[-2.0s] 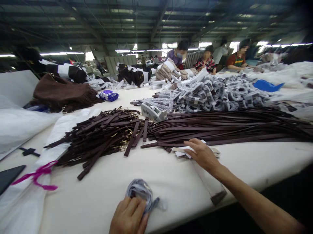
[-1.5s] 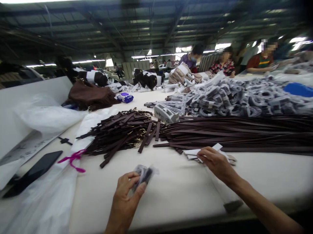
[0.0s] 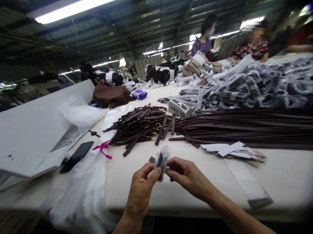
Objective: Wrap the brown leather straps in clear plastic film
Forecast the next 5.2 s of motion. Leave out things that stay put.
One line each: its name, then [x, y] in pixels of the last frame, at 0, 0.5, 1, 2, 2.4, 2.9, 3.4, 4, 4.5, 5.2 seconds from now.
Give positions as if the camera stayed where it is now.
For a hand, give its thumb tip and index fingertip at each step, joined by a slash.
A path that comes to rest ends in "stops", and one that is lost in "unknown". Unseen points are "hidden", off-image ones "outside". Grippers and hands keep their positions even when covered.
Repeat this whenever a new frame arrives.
coiled strap in plastic film: [161, 164] [168, 173] [168, 174] [165, 174] stops
white and brown paper strip: [165, 169] [169, 177] [175, 181] [173, 179] [173, 181] [174, 183] [176, 189] [175, 187] [175, 186] [174, 184]
left hand: [160, 169]/[163, 166] [168, 177]/[169, 179] [175, 190]/[178, 183] [173, 189]/[172, 179] [173, 188]/[171, 183] [173, 186]/[173, 184] [169, 188]/[174, 187] [171, 188]/[173, 185] [171, 186]/[173, 185] [174, 192]/[175, 190]
right hand: [169, 173]/[169, 174] [180, 188]/[174, 188] [184, 191]/[176, 193] [175, 183]/[177, 185] [175, 182]/[176, 185] [177, 182]/[176, 185] [179, 183]/[173, 188] [177, 184]/[174, 188] [177, 183]/[173, 187] [176, 189]/[174, 188]

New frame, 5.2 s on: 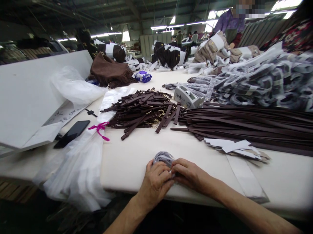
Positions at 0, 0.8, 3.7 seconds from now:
coiled strap in plastic film: [163, 161] [165, 154] [160, 140]
white and brown paper strip: [172, 173] [165, 161] [157, 146]
left hand: [171, 180]/[173, 179] [163, 164]/[157, 161] [161, 149]/[157, 145]
right hand: [174, 178]/[171, 176] [170, 164]/[172, 167] [160, 149]/[170, 154]

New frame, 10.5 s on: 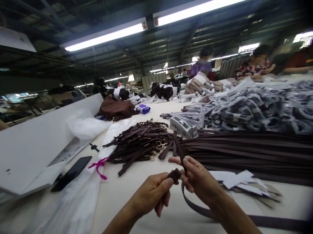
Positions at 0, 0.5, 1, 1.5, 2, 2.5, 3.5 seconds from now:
long brown leather strap: [198, 208] outside [175, 184] [174, 204] outside outside hidden
short brown strap with buckle: [173, 177] [165, 190] [149, 222] [173, 206] [176, 200] [177, 211] [146, 187]
left hand: [173, 179]/[177, 188] [175, 204]/[171, 184] [158, 191]/[167, 190] [176, 221]/[175, 212] [179, 205]/[178, 208] [180, 208]/[178, 211] [196, 217]/[191, 216]
right hand: [184, 161]/[184, 167] [175, 181]/[177, 185] [187, 191]/[182, 189] [179, 193]/[171, 191] [197, 169]/[180, 167] [201, 180]/[189, 184] outside/[189, 227]

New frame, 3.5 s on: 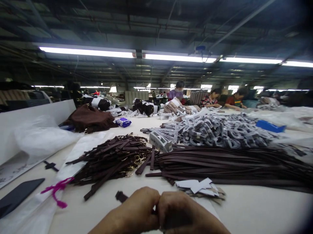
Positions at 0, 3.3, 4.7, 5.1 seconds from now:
short brown strap with buckle: [125, 199] hidden [119, 218] [148, 195]
left hand: [167, 216]/[164, 216] outside outside outside

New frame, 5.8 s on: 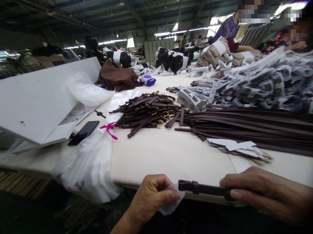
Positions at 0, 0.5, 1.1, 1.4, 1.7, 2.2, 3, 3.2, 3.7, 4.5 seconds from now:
short brown strap with buckle: [201, 174] [213, 203] [202, 194] [201, 193] [197, 201] [196, 197] [195, 200] [189, 200] [187, 189] [180, 184]
clear plastic sleeve: [171, 200] [187, 219] [183, 208] [190, 200] [188, 209] [188, 209] [191, 205] [185, 205] [183, 198] [179, 185]
left hand: [179, 195]/[173, 197] [193, 214]/[189, 209] [182, 195]/[179, 199] [184, 200]/[186, 204] [188, 196]/[189, 202] [185, 199]/[187, 205] [194, 211]/[197, 203] [196, 213]/[198, 195] [188, 208]/[183, 175] [180, 195]/[182, 199]

